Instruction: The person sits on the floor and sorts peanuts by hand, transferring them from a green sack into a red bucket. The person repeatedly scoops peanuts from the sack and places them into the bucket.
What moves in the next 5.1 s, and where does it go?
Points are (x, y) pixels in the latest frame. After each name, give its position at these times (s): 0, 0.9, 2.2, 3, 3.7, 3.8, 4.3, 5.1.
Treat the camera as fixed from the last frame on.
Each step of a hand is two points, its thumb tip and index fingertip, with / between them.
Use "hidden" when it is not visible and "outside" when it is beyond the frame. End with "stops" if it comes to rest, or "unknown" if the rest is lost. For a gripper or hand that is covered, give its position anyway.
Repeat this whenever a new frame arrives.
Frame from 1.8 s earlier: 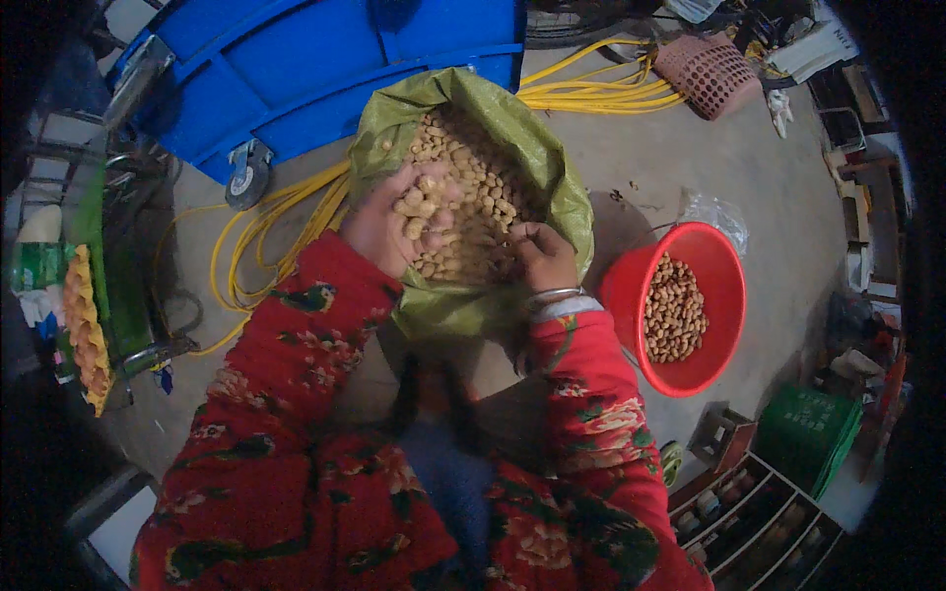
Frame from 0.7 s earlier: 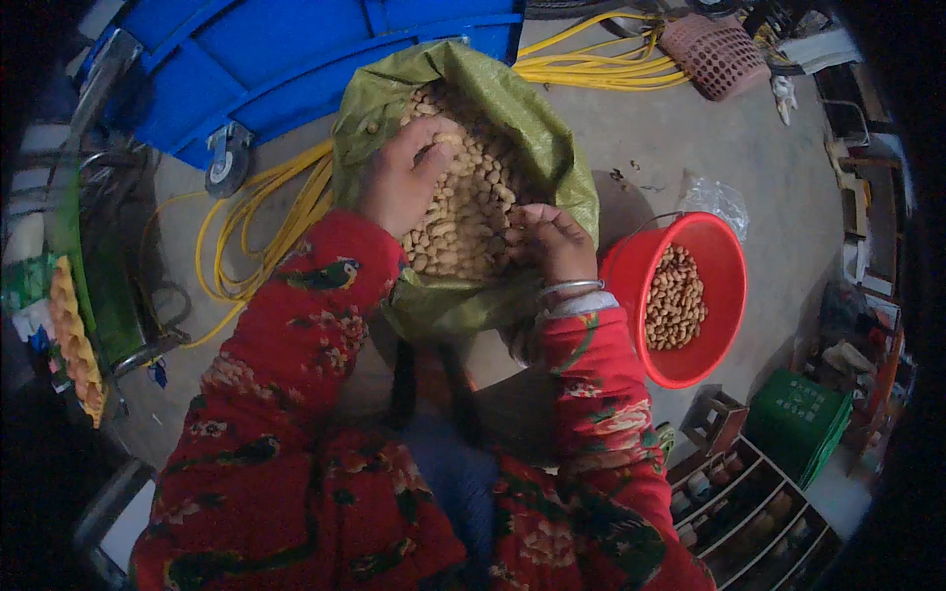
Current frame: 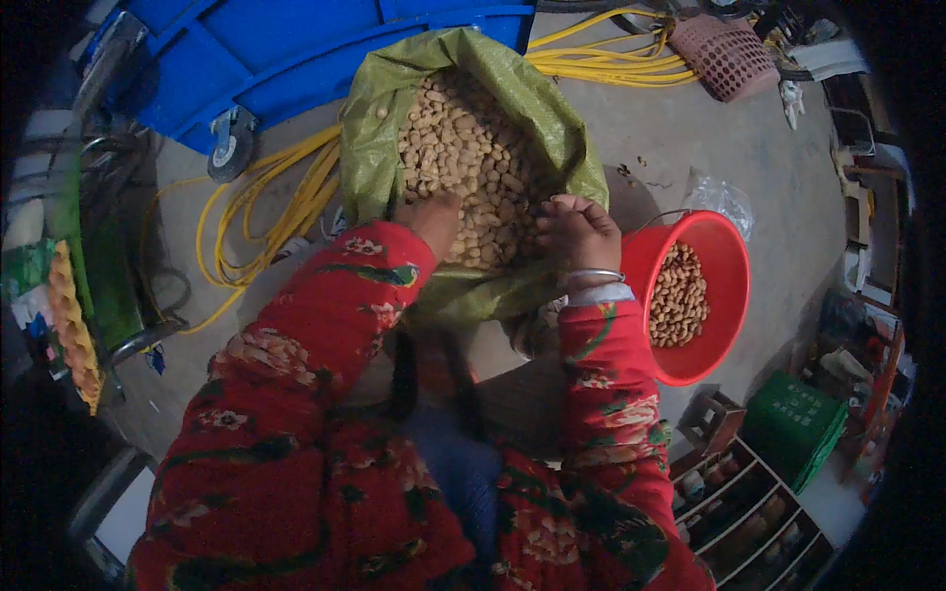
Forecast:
handful of peanuts: (553, 228) (518, 241) (572, 247) (574, 250) (605, 278) (610, 283) (632, 304) (551, 273)
left hand: (453, 217)/(449, 203) (515, 194)/(525, 179) (430, 172)/(445, 163) (483, 205)/(486, 191) (485, 151)/(488, 155) (495, 166)/(497, 164) (490, 217)/(504, 203) (517, 268)/(522, 247)
right hand: (564, 207)/(560, 201) (532, 198)/(507, 200) (583, 220)/(573, 203) (578, 225)/(572, 209) (507, 232)/(507, 220) (529, 232)/(524, 225) (652, 274)/(640, 268) (537, 258)/(533, 251)

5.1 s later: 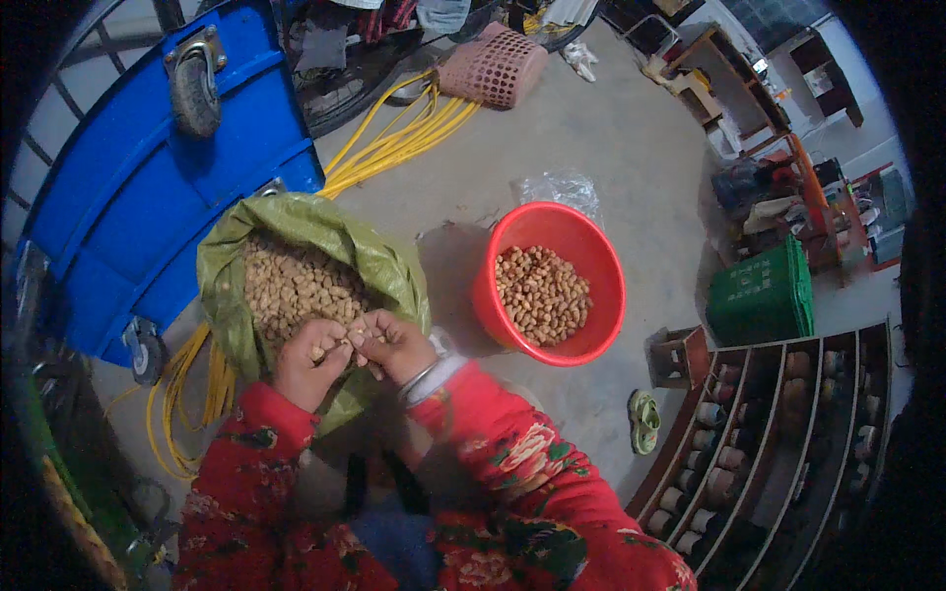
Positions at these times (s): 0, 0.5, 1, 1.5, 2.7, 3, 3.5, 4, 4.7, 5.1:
handful of peanuts: (371, 340) (344, 329) (352, 334) (348, 338) (366, 312) (366, 314) (362, 331) hidden hidden hidden
single peanut pod: (346, 338) (325, 300) (337, 301) (331, 299) (347, 283) (346, 279) (340, 288) (369, 366) hidden hidden
left hand: (346, 350)/(340, 333) (327, 312)/(323, 295) (330, 306)/(329, 299) (324, 307)/(323, 307) (328, 293)/(331, 285) (327, 294)/(332, 282) (332, 300)/(345, 292) (363, 384)/(363, 382) (302, 290)/(301, 283) (311, 314)/(307, 296)
right hand: (352, 336)/(350, 332) (338, 293)/(331, 306) (340, 300)/(329, 305) (337, 304)/(332, 316) (370, 270)/(354, 289) (368, 271)/(350, 287) (349, 292)/(343, 315) (378, 341)/(380, 345) (350, 352)/(345, 358) (361, 338)/(354, 341)

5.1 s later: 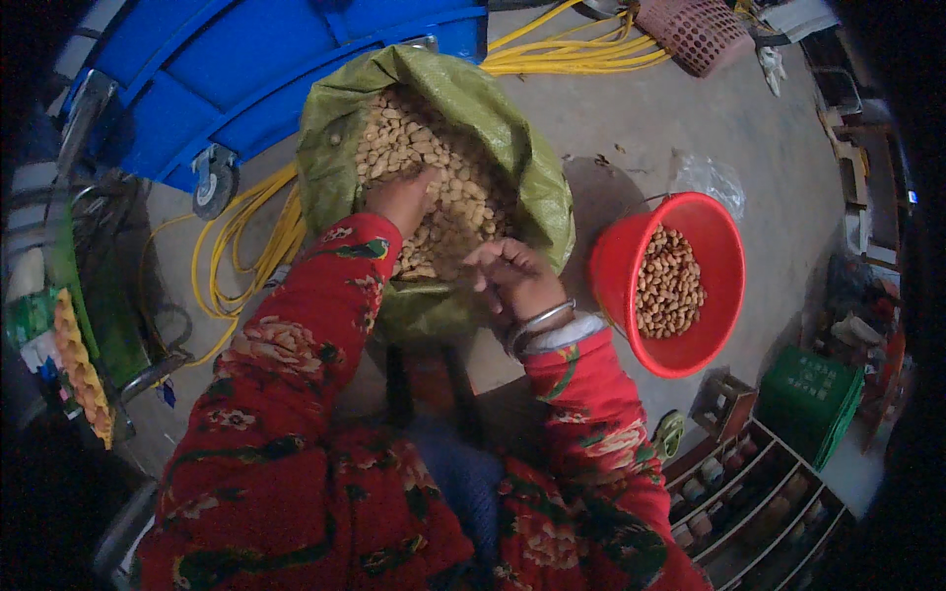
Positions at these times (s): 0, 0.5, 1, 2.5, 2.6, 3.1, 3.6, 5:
left hand: (426, 198)/(429, 176) (394, 128)/(396, 145) (439, 208)/(435, 189) (398, 251)/(395, 227) (398, 249)/(388, 222) (414, 271)/(391, 219) (435, 225)/(420, 183) (396, 174)/(399, 163)
right hand: (486, 261)/(477, 261) (473, 203)/(481, 188) (493, 187)/(486, 184) (602, 275)/(581, 260) (483, 266)/(476, 251) (462, 267)/(468, 257) (467, 217)/(464, 193) (484, 223)/(479, 215)

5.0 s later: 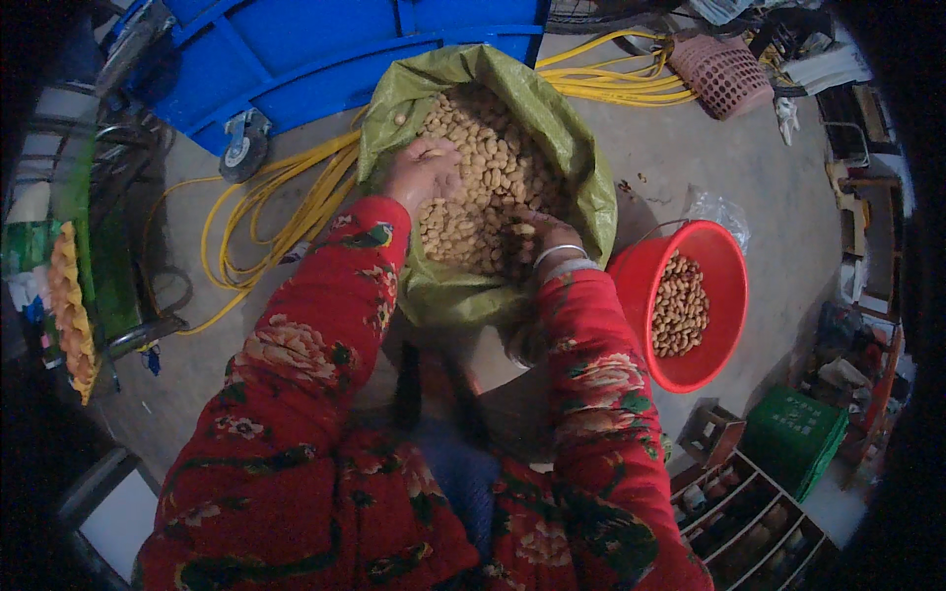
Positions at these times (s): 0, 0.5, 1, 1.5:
small handful of peanuts: (523, 232) (512, 199) (527, 207) (541, 194)
left hand: (452, 163)/(455, 154) (474, 195)/(472, 176) (461, 163)/(462, 163) (478, 242)/(479, 240)
right hand: (520, 225)/(515, 217) (507, 201)/(518, 190) (531, 186)/(522, 184) (539, 179)/(538, 174)

